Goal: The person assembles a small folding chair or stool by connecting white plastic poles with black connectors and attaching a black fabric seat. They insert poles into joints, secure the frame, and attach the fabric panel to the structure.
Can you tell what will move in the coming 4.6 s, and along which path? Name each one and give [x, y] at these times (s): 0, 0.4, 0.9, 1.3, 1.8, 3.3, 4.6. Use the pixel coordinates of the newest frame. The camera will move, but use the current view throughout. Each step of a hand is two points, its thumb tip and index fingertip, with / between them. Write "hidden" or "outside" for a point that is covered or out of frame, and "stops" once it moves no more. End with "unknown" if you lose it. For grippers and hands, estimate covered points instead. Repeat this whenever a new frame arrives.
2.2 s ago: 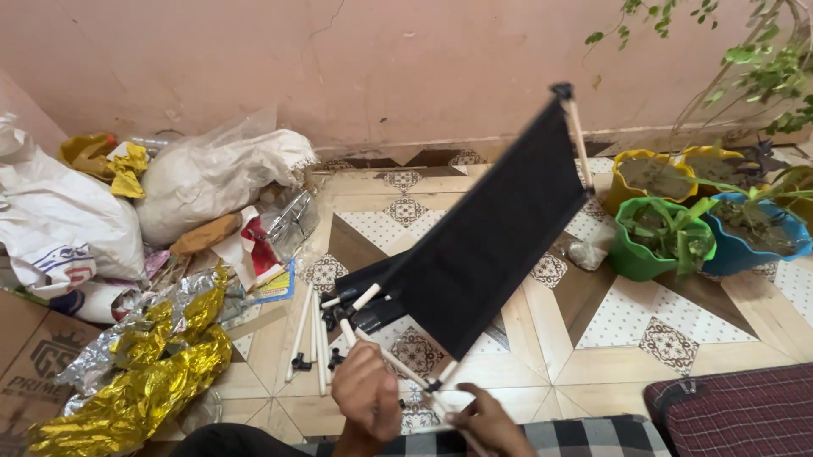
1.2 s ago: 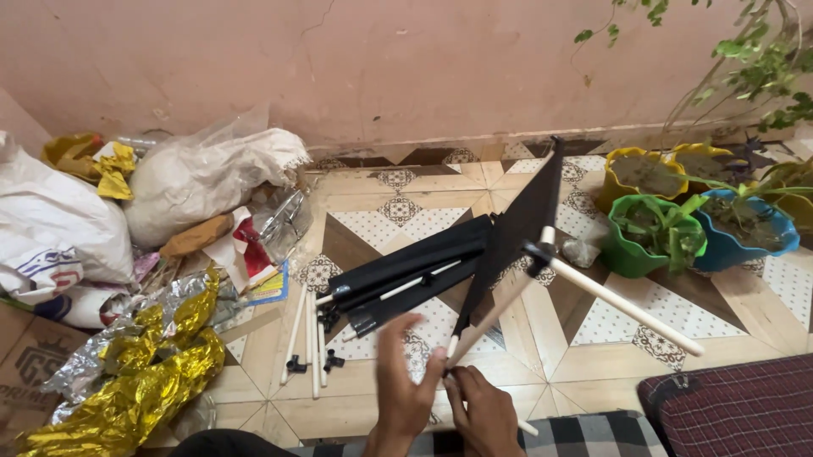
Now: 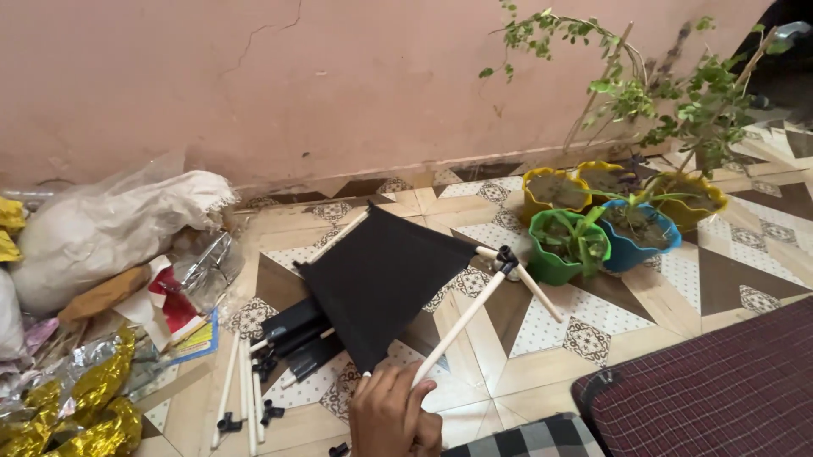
black fabric panel with rods: [381, 279] [401, 287] [378, 293] [383, 294] [388, 291] [393, 291] [407, 297]
white plastic pole: [460, 326] [486, 340] [449, 358] [409, 362] [400, 367] [407, 366] [438, 387]
white plastic pole: [539, 293] [551, 342] [519, 376] [507, 393] hidden [495, 407] [496, 429]
white plastic pole: [430, 435] [408, 439] [358, 426] hidden hidden [310, 416] hidden
black plastic connector: [507, 260] [544, 295] [518, 325] [501, 340] [491, 351] [497, 345] [523, 379]
black plastic connector: hidden [418, 377] [370, 384] [313, 373] [308, 375] [311, 377] [345, 384]
left hand: [431, 385]/[414, 367] [401, 399]/[401, 386] [366, 398]/[383, 392] [306, 380]/[325, 379] [302, 379]/[311, 374] [303, 384]/[325, 398] [336, 387]/[357, 391]
right hand: [403, 404]/[399, 391] [415, 391]/[405, 383] [535, 342]/[527, 339] [501, 349]/[492, 354] [486, 360]/[481, 364] [520, 351]/[496, 367] [512, 354]/[495, 352]

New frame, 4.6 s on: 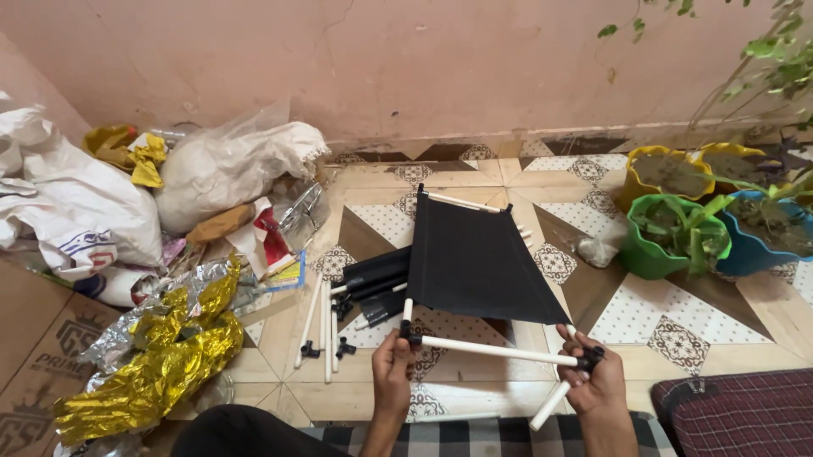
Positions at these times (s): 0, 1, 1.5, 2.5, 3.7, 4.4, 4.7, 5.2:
black fabric panel with rods: [475, 260] [487, 268] [488, 269] [495, 266] [480, 273] [490, 264] [488, 273] [479, 268]
white plastic pole: [498, 352] [507, 353] [507, 353] [506, 351] [465, 371] [480, 360] [486, 383] [464, 388]
white plastic pole: [553, 402] [557, 403] [556, 399] [553, 397] [546, 424] [591, 388] [624, 406] [356, 306]
white plastic pole: hidden hidden hidden [416, 357] [312, 344] stops
black plastic connector: [589, 359] [596, 362] [597, 362] [595, 362] [542, 377] [561, 363] [554, 392] [529, 395]
black plastic connector: [409, 334] [421, 335] [423, 338] [422, 332] hidden [407, 353] [405, 361] [401, 375]
left hand: [401, 335]/[419, 342] [406, 334]/[419, 359] [410, 341]/[427, 353] [406, 337]/[423, 351] [416, 343]/[407, 333] [410, 325]/[419, 332] [433, 337]/[430, 338] [357, 326]/[356, 323]
right hand: [581, 332]/[561, 328] [589, 336]/[569, 332] [589, 336]/[569, 332] [591, 336]/[570, 331] [551, 351]/[534, 350] [637, 351]/[621, 351] [677, 351]/[642, 353] [545, 322]/[549, 321]

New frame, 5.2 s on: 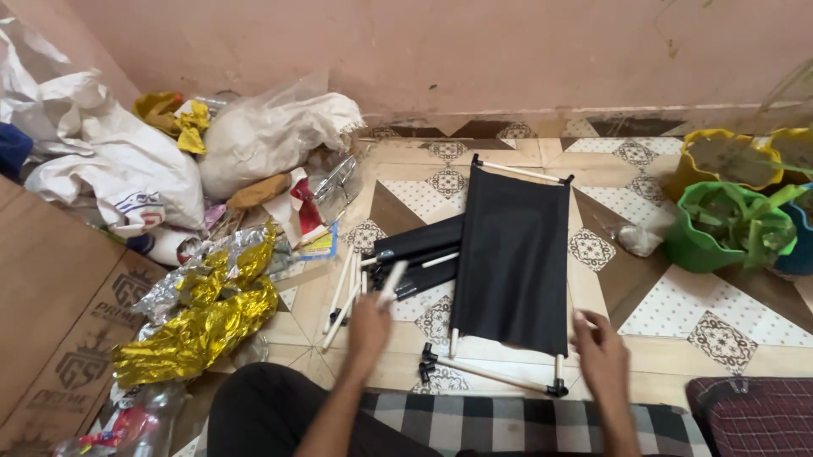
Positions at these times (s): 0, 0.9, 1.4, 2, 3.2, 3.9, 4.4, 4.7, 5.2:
black fabric panel with rods: [514, 258] [516, 259] [524, 268] [517, 266] [509, 247] [465, 246] [446, 265] [449, 257] [502, 244]
white plastic pole: [490, 374] [503, 355] [507, 371] [511, 371] [575, 399] [569, 400] [566, 402] [563, 402] [653, 449]
white plastic pole: [390, 286] [383, 320] stops
black plastic connector: [556, 388] [583, 367] [581, 388] [590, 379] [636, 365] [608, 361] [606, 373] [695, 397] [809, 447]
black plastic connector: [428, 355] [437, 342] hidden hidden [536, 413] hidden hidden hidden hidden
left hand: [388, 305]/[387, 302] [439, 318]/[447, 322] [451, 325]/[444, 319] [454, 326]/[448, 332] [522, 309]/[506, 289] [603, 330]/[562, 342] [607, 328]/[577, 336] [607, 300]/[577, 312] [679, 363]/[628, 362]
right hand: [579, 318]/[583, 317] [587, 343]/[566, 334] [587, 359]/[573, 356] [606, 382]/[574, 365] [655, 351]/[630, 379] [598, 360]/[600, 373] [617, 354]/[604, 382] [711, 380]/[680, 411] outside

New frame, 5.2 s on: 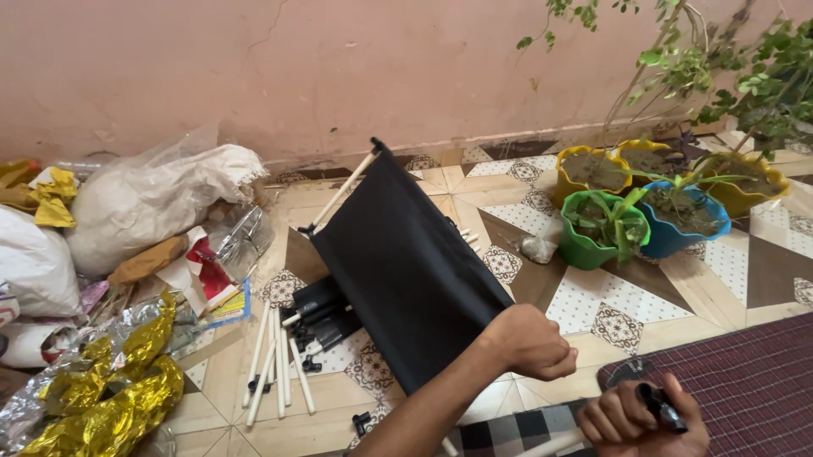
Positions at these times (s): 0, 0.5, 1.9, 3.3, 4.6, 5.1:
black fabric panel with rods: [406, 273] [415, 297] [413, 306] stops
white plastic pole: [559, 443] [518, 434] [443, 376] [432, 377] [387, 361] [353, 361]
black plastic connector: [662, 408] [636, 387] [518, 383] [517, 383] [447, 412] [411, 420]
black plastic connector: hidden hidden [369, 366] [307, 347] [308, 367] [308, 367]
left hand: [570, 354]/[533, 362] [527, 393]/[501, 390] [361, 349]/[371, 362] [306, 335]/[320, 349] [381, 363]/[399, 347] [351, 358]/[365, 359]
right hand: [677, 374]/[655, 423] [650, 361]/[630, 405] [516, 356]/[509, 384] [487, 364]/[502, 386] [438, 385]/[436, 401] [408, 391]/[402, 420]

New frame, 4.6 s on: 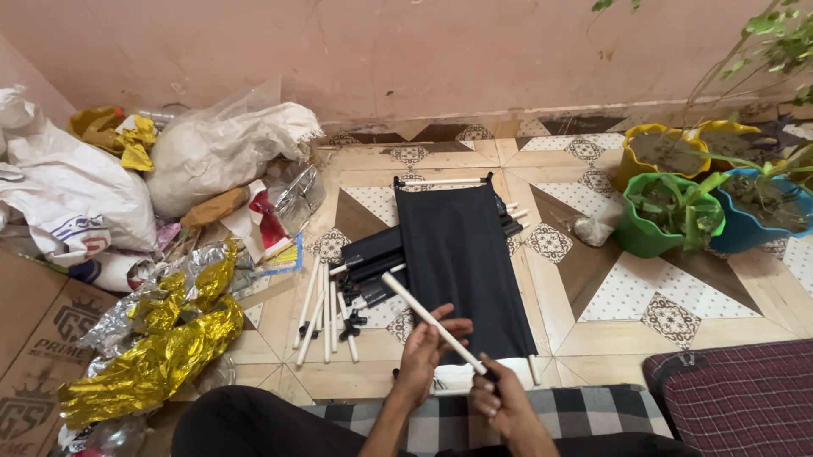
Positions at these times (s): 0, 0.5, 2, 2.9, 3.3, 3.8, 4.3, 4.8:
white plastic pole: [434, 324] [404, 319] [519, 341] [499, 351] [498, 351] [495, 354] [492, 351] [482, 347]
black plastic connector: [490, 380] [455, 381] [500, 365] [381, 347] [387, 355] hidden hidden hidden
left hand: [432, 323]/[450, 311] [402, 315]/[416, 318] [491, 371]/[491, 345] [382, 349]/[372, 345] [379, 347]/[381, 367] [370, 356]/[371, 372] [368, 349]/[355, 357] [375, 350]/[357, 355]
right hand: [484, 353]/[479, 367] [455, 354]/[446, 380] [512, 346]/[494, 359] [505, 345]/[485, 338] [502, 346]/[484, 339] [500, 349]/[480, 345] [497, 348]/[479, 341] [487, 351]/[472, 342]

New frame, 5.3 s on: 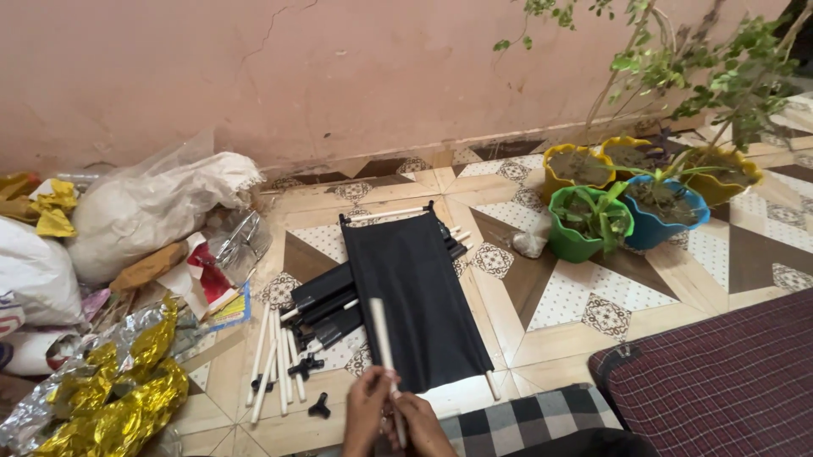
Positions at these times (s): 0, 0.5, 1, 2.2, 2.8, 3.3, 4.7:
black fabric panel with rods: [414, 301] [414, 301] [414, 301] [417, 297] [424, 245] [467, 203] [368, 306]
white plastic pole: [386, 362] [285, 337] [279, 348] hidden hidden hidden hidden
left hand: [387, 371]/[393, 370] [285, 357]/[275, 353] [281, 369]/[272, 369] [381, 368]/[373, 352] [381, 360]/[374, 336] [352, 339]/[343, 313] [492, 311]/[488, 279]
right hand: [398, 394]/[389, 409] [413, 381]/[409, 391] [413, 380]/[411, 387] [477, 355]/[473, 359] [482, 337]/[474, 359] [570, 298]/[553, 272] [535, 333]/[523, 355]

